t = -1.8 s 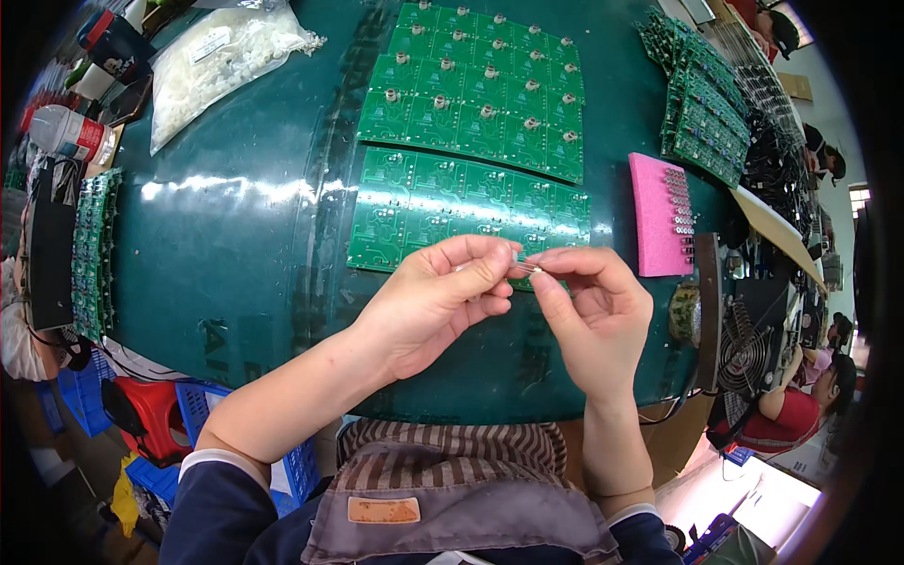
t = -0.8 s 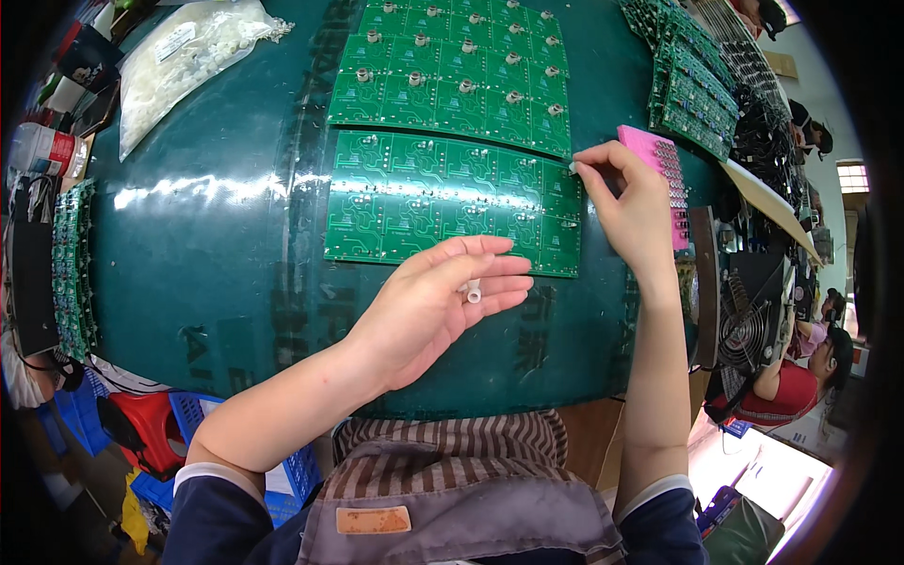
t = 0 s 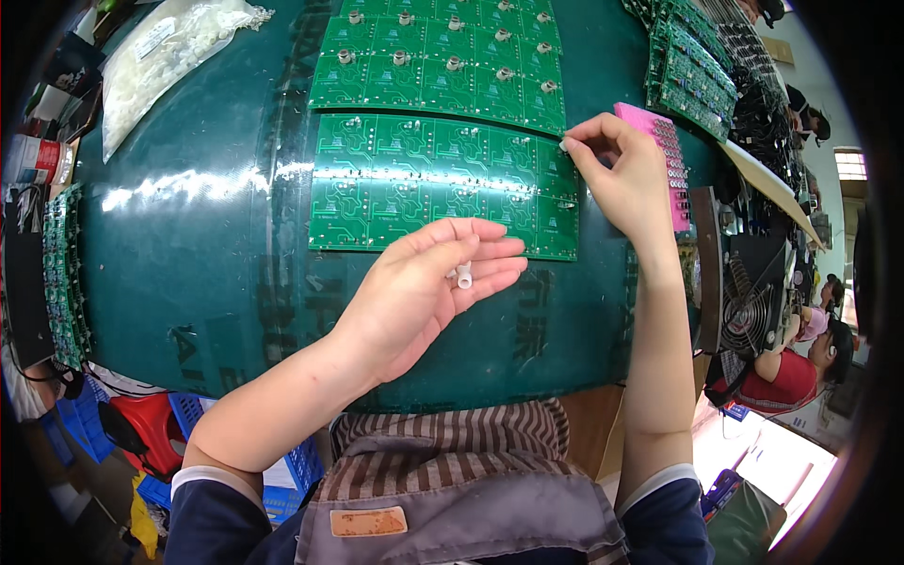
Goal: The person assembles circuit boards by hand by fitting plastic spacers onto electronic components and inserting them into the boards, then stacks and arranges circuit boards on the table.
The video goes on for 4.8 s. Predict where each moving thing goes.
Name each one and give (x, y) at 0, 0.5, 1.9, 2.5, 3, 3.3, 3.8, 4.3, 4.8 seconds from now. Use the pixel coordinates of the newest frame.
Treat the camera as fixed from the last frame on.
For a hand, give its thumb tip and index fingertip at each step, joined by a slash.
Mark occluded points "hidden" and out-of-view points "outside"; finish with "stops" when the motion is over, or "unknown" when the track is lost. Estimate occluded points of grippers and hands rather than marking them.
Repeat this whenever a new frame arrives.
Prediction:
small metal component with spacer: hidden hidden hidden hidden (533, 247) (513, 249) (569, 203) stops
handful of white plastic spacers: (463, 277) (461, 276) hidden hidden (445, 253) (442, 260) (482, 289) hidden hidden
left hand: (473, 232)/(501, 232) (473, 231)/(499, 233) (444, 219)/(438, 190) (413, 218)/(436, 201) (481, 235)/(501, 229) (488, 246)/(504, 237) (503, 288)/(527, 283) (499, 254)/(525, 269) (502, 253)/(523, 284)
right hand: (576, 142)/(577, 139) (573, 144)/(577, 145) (640, 127)/(641, 121) (644, 119)/(643, 111) (529, 259)/(532, 242) (526, 269)/(529, 253) (582, 205)/(584, 196) stops

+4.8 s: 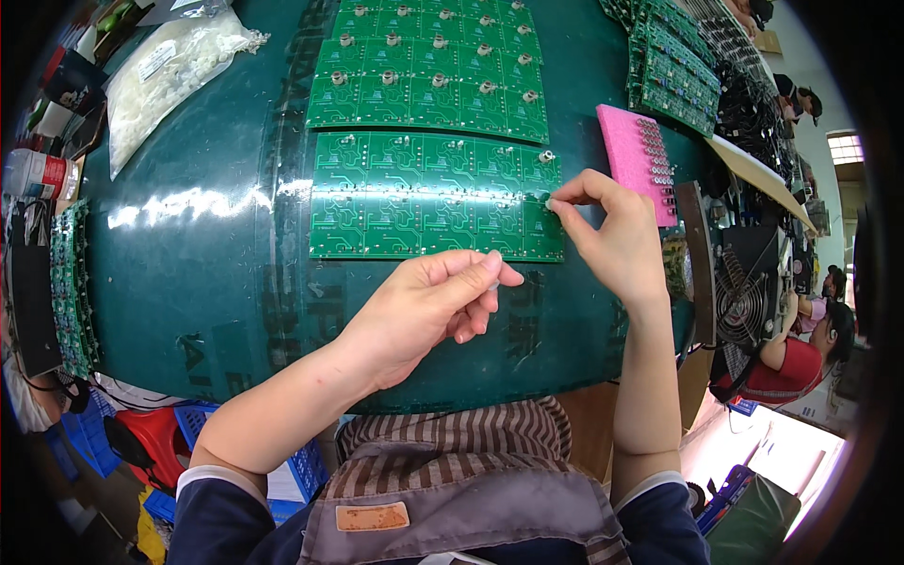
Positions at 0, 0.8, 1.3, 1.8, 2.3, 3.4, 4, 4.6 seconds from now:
small metal component with spacer: hidden hidden (644, 134) (520, 256) (515, 173) (499, 145) stops
small metal component with spacer: hidden hidden hidden hidden hidden hidden (645, 137) (524, 244)
handful of white plastic spacers: hidden (439, 279) (437, 274) (435, 273) (436, 264) hidden (446, 292) (489, 259)
left hand: (489, 256)/(511, 285) (489, 266)/(501, 263) (488, 262)/(500, 253) (488, 263)/(498, 250) (481, 247)/(487, 235) (493, 262)/(511, 295) (497, 274)/(507, 261) (473, 250)/(491, 246)
right hand: (567, 205)/(568, 198) (616, 174)/(625, 168) (641, 157)/(645, 148) (528, 263)/(530, 248) (531, 186)/(527, 174) (515, 151)/(517, 145) (650, 142)/(655, 134) (539, 248)/(545, 229)

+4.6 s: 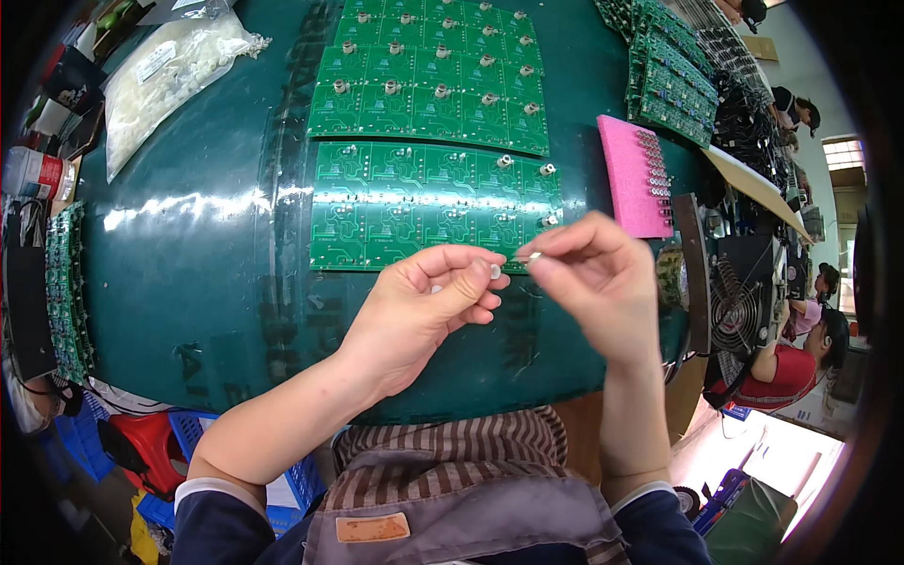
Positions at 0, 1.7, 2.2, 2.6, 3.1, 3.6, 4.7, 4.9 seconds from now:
small metal component with spacer: (530, 257) (513, 206) (517, 210) (511, 207) (503, 203) (496, 199) (509, 216) (509, 216)
handful of white plastic spacers: hidden hidden hidden hidden hidden hidden (324, 249) (406, 231)
left hand: (479, 263)/(496, 258) (223, 44)/(209, 66) (175, 29)/(184, 35) (246, 23)/(239, 33) (235, 32)/(236, 44) (170, 34)/(148, 60) (353, 203)/(382, 186) (403, 228)/(425, 211)
right hand: (545, 261)/(551, 242) (529, 207)/(530, 198) (531, 209)/(530, 200) (561, 221)/(565, 218) (538, 201)/(539, 192) (512, 204)/(514, 199) (651, 141)/(655, 138) (647, 144)/(650, 137)

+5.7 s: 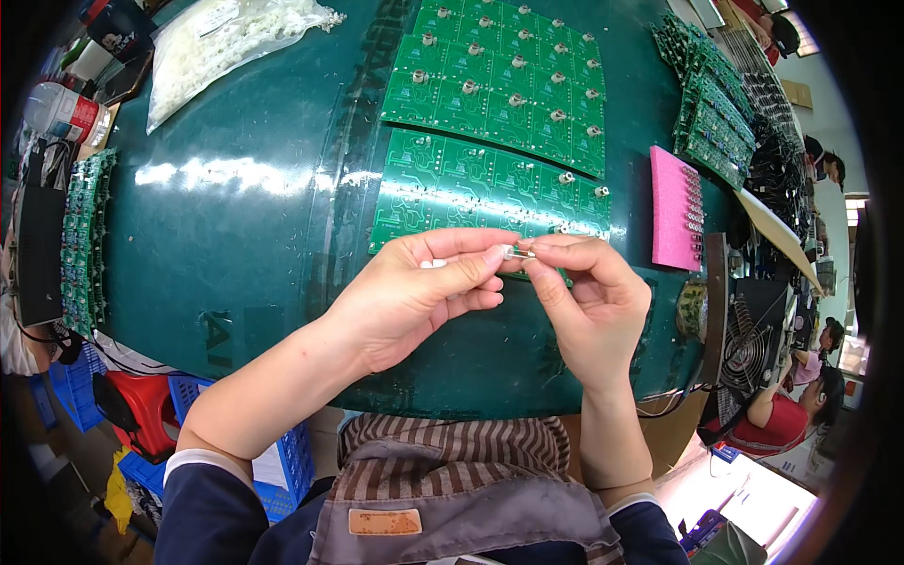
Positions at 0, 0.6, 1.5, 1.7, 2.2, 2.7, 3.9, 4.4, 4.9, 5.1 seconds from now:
small metal component with spacer: (524, 254) (531, 167) (526, 162) stops
small metal component with spacer: hidden hidden hidden hidden (687, 162) (526, 279) (516, 216) stops
handful of white plastic spacers: (434, 264) (461, 284) (444, 270) (436, 281) (449, 286) (446, 281) (470, 323) (446, 299) (457, 300) (455, 296)
left hand: (493, 250)/(511, 237) (493, 252)/(509, 243) (487, 250)/(510, 255) (489, 268)/(505, 267) (505, 283)/(515, 275) (501, 273)/(512, 268) (495, 266)/(516, 283) (501, 291)/(517, 292) stops
right hand: (533, 267)/(539, 250) (549, 172)/(550, 163) (537, 171)/(544, 161) (643, 156)/(647, 155) (689, 167)/(691, 162) (530, 293)/(535, 272) (533, 217)/(537, 207) (563, 214)/(570, 205) (694, 168)/(696, 170) (695, 167)/(698, 168)

